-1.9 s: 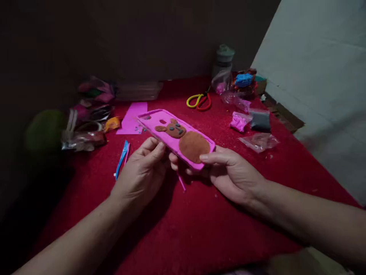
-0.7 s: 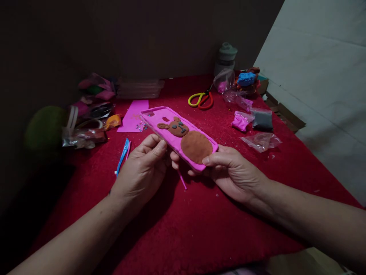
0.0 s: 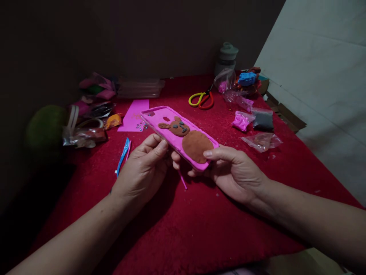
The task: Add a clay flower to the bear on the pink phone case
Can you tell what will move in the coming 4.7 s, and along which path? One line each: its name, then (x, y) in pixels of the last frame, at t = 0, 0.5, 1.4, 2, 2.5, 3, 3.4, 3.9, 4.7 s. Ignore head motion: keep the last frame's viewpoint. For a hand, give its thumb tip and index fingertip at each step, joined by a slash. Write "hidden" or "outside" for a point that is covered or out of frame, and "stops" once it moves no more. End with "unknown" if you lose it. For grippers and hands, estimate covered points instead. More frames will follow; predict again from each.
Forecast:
pink phone case with clay bear: (180, 137) (182, 137) (184, 138) (189, 145) (194, 150) (196, 146) (195, 148) (182, 137) (184, 140)
left hand: (169, 142)/(175, 141) (171, 143)/(176, 142) (168, 140)/(170, 139) (171, 145)/(171, 148) (174, 148)/(176, 151) (174, 149)/(178, 146) (176, 148)/(176, 152) (166, 136)/(163, 141) (167, 136)/(165, 140)
right hand: (203, 158)/(191, 148) (195, 162)/(185, 147) (217, 129)/(215, 141) (207, 137)/(202, 139) (206, 138)/(204, 135) (210, 135)/(204, 129) (212, 135)/(208, 133) (208, 151)/(201, 145) (199, 170)/(189, 150)

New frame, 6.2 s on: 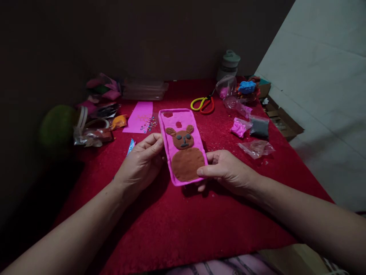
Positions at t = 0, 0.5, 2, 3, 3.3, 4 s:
right hand: (197, 175)/(192, 175) (199, 178)/(190, 174) (203, 170)/(201, 174) (196, 180)/(191, 178) (197, 173)/(193, 175) (203, 172)/(189, 167)

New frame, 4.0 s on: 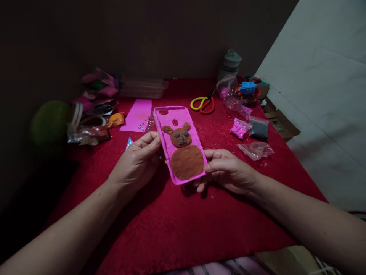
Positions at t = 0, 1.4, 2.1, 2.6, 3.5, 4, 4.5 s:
pink phone case with clay bear: (181, 144) (188, 148) (188, 147) (191, 150) (191, 152) (190, 150) (191, 157)
left hand: (168, 140)/(166, 145) (169, 142)/(174, 146) (193, 165)/(187, 149) (197, 171)/(191, 149) (189, 164)/(186, 147) (188, 160)/(183, 145) (181, 154)/(184, 142)
right hand: (203, 174)/(189, 168) (193, 174)/(190, 164) (196, 166)/(195, 162) (198, 160)/(193, 156) (198, 160)/(195, 156) (203, 170)/(194, 153) (207, 161)/(200, 156)

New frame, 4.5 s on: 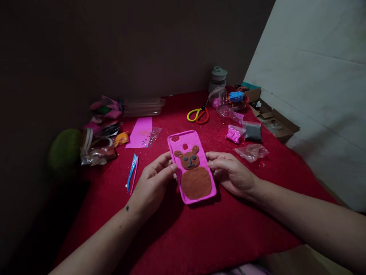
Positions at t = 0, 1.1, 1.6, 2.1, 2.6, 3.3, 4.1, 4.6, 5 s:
pink phone case with clay bear: (192, 166) (194, 165) (197, 171) (200, 172) (196, 170) (182, 160) (181, 158) (184, 158) (193, 160)
thin pink sculpting tool: hidden (178, 175) (178, 175) (174, 175) (154, 160) stops
left hand: (182, 164)/(184, 152) (172, 159)/(167, 143) (176, 161)/(174, 151) (175, 173)/(176, 175) (179, 163)/(183, 161) (169, 155)/(177, 150) (167, 155)/(173, 150) (168, 156)/(177, 147) (176, 158)/(186, 152)
right hand: (206, 168)/(199, 163) (205, 157)/(201, 146) (210, 149)/(211, 151) (210, 148)/(212, 147) (209, 146)/(203, 145) (203, 157)/(200, 159) (198, 161)/(197, 164) (200, 156)/(198, 160) (204, 152)/(207, 154)

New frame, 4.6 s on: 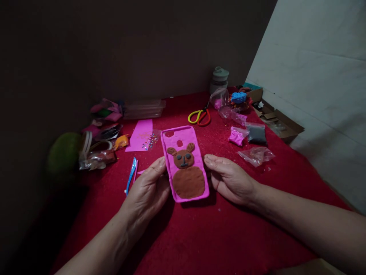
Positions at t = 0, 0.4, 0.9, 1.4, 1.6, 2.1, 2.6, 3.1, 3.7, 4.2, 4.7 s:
pink phone case with clay bear: (185, 163) (194, 165) (198, 162) (196, 163) (196, 164) (194, 169) (192, 174) (195, 179) (195, 182) stops
clear bag of brown clay: (256, 157) (256, 157) (256, 157) (256, 157) (256, 157) (256, 157) (256, 157) (256, 157) (244, 156) (256, 155) (255, 157)
left hand: (168, 161)/(177, 151) (176, 163)/(186, 157) (185, 173)/(189, 156) (184, 173)/(188, 156) (177, 163)/(188, 159) (177, 164)/(182, 172) (180, 164)/(184, 164) (179, 168)/(177, 160) (174, 167)/(174, 163) stops
right hand: (202, 161)/(200, 165) (206, 156)/(209, 159) (206, 155)/(206, 154) (207, 155)/(206, 153) (207, 156)/(201, 151) (206, 160)/(206, 158) (204, 164)/(206, 168) (223, 168)/(210, 166) (246, 165)/(241, 152) (259, 154)/(253, 155) (258, 153)/(254, 159)

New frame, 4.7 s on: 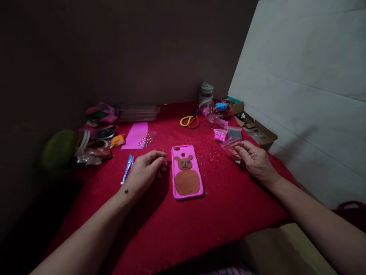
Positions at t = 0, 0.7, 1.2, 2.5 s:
clear bag of brown clay: (233, 150) (237, 148) (222, 131) (214, 129)
left hand: (167, 158)/(168, 157) (167, 158)/(168, 157) (166, 150)/(167, 151) (166, 152)/(166, 158)
right hand: (235, 147)/(233, 152) (239, 147)/(235, 147) (224, 131)/(223, 129) (218, 136)/(206, 127)

